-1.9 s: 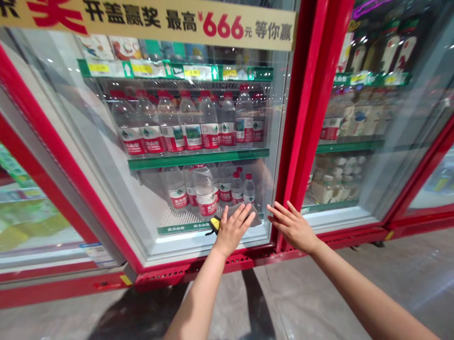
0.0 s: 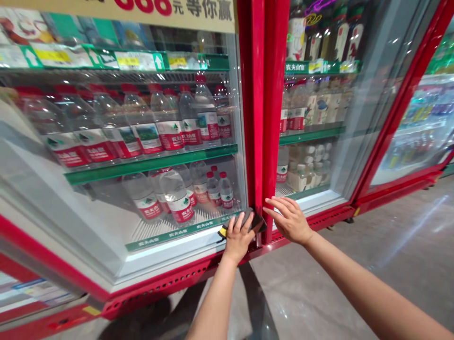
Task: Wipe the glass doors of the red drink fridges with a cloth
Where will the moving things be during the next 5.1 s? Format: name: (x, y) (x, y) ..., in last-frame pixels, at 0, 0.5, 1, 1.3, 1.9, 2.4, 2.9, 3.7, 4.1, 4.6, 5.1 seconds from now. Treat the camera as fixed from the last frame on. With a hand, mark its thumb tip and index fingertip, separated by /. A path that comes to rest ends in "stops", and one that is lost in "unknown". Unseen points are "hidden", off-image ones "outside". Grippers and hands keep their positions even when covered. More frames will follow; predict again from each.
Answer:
gray and yellow cloth: (242, 224) (244, 219) (233, 203) (231, 220) (195, 221) (171, 226) (147, 236) (140, 241) (105, 267) (86, 285) (82, 300)
left hand: (251, 227)/(263, 220) (250, 225)/(262, 216) (239, 212)/(249, 198) (238, 222)/(250, 211) (208, 225)/(216, 211) (188, 234)/(186, 217) (168, 240)/(160, 222) (160, 241)/(147, 222) (125, 256)/(96, 247) (86, 274)/(52, 285) (75, 286)/(49, 296)
right hand: (274, 215)/(262, 209) (277, 213)/(265, 207) (270, 211)/(258, 204) (263, 216)/(251, 212) (247, 219)/(234, 215) (227, 227)/(213, 223) (217, 232)/(200, 228) (203, 244)/(184, 243) (190, 252)/(171, 251) (186, 261)/(165, 263) (183, 266)/(158, 271)

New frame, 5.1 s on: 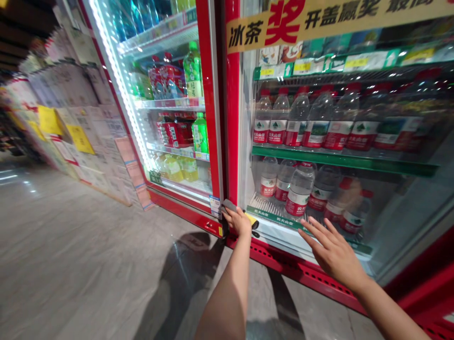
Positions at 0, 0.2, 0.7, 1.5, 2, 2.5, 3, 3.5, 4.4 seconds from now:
gray and yellow cloth: (236, 214) (240, 189) (240, 221) (275, 227) (295, 222) (312, 221) (331, 231) (354, 247) (314, 254)
left hand: (237, 205)/(225, 201) (243, 189)/(229, 184) (238, 211)/(226, 210) (281, 234)/(288, 220) (297, 233)/(314, 225) (317, 234)/(340, 227) (334, 238)/(363, 235) (357, 258)/(394, 263) (317, 261)/(339, 266)
right hand: (316, 244)/(297, 232) (314, 243)/(297, 232) (314, 244)/(296, 234) (337, 252)/(321, 240) (362, 260)/(343, 247) (385, 278)/(365, 265) (401, 291)/(385, 279) (424, 302)/(409, 292) (397, 287)/(386, 281)

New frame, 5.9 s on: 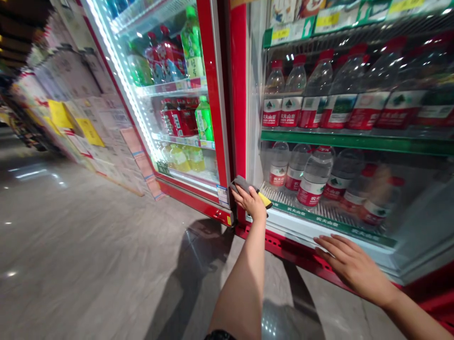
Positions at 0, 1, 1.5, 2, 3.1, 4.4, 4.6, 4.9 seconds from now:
gray and yellow cloth: (249, 193) (280, 227) (332, 239) (445, 265) (393, 262) hidden hidden hidden
left hand: (249, 188)/(236, 185) (274, 223)/(270, 226) unknown
right hand: (329, 261)/(314, 251) (389, 275)/(371, 263) outside/(438, 285) outside outside unknown

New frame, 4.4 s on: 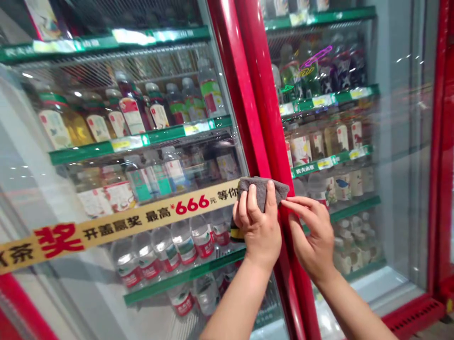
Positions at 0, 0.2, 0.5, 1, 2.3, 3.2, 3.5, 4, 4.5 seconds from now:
gray and yellow cloth: (258, 195) (238, 145) (215, 69) outside hidden hidden hidden hidden hidden
left hand: (270, 206)/(271, 183) (250, 159)/(250, 128) (227, 87)/(225, 40) outside unknown
right hand: (293, 215)/(282, 203) (266, 153)/(252, 135) (238, 50)/(220, 20) outside unknown

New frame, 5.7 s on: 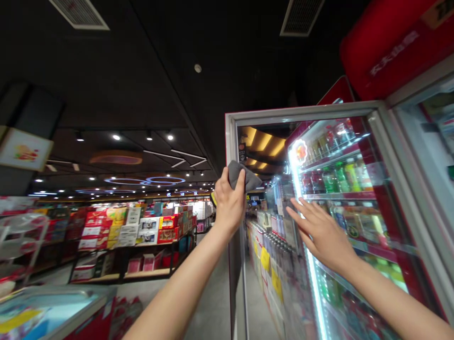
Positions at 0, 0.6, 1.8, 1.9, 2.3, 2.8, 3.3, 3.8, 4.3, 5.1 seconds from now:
gray and yellow cloth: (237, 180) (237, 150) (273, 149) (259, 148) (305, 155) (317, 152) (347, 147) (370, 143) (373, 121) (393, 152)
red-framed glass fridge door: (319, 260) (327, 239) (351, 246) (352, 247) (332, 246) (326, 248) (339, 244) (337, 233) (341, 214) (370, 210)
left hand: (238, 193)/(242, 171) (247, 154)/(248, 141) (283, 157)/(277, 138) (271, 155)/(267, 138) (317, 166)/(320, 150) (330, 162)/(333, 146) (359, 159)/(363, 143) (383, 151)/(385, 137) (395, 118)/(384, 110) (411, 161)/(413, 142)
right hand: (300, 225)/(284, 210) (300, 230)/(285, 214) (351, 226)/(335, 209) (365, 224)/(347, 207) (366, 222)/(354, 203) (370, 220)/(351, 204) (390, 223)/(369, 208) (406, 228)/(380, 215) (415, 223)/(395, 212) outside/(438, 197)

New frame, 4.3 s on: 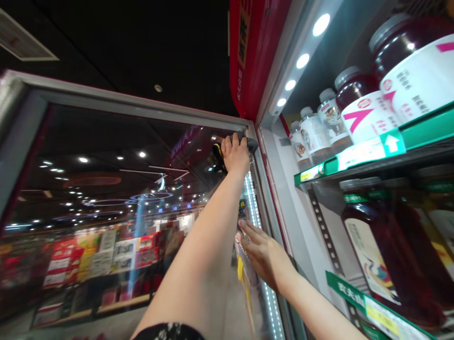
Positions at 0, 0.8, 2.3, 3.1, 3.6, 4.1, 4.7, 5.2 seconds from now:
gray and yellow cloth: (236, 149) (253, 176) (195, 172) (146, 195) (109, 216) (49, 211) (84, 230) (103, 253)
red-framed glass fridge door: (145, 255) (143, 255) (146, 315) (171, 311) (178, 306) (194, 294) (173, 302) (174, 290)
left hand: (248, 147)/(246, 139) (266, 183)/(268, 166) (211, 183)/(213, 165) (166, 203)/(170, 180) (131, 226)/(129, 199) (75, 216)/(76, 191) (104, 236)/(100, 215) (123, 262)/(114, 238)
right hand: (250, 246)/(233, 238) (274, 233)/(261, 221) (246, 218)/(237, 208) (205, 283)/(184, 269) (181, 306)/(158, 291) (181, 297)/(164, 282) (183, 298)/(168, 280) (183, 293)/(169, 275)

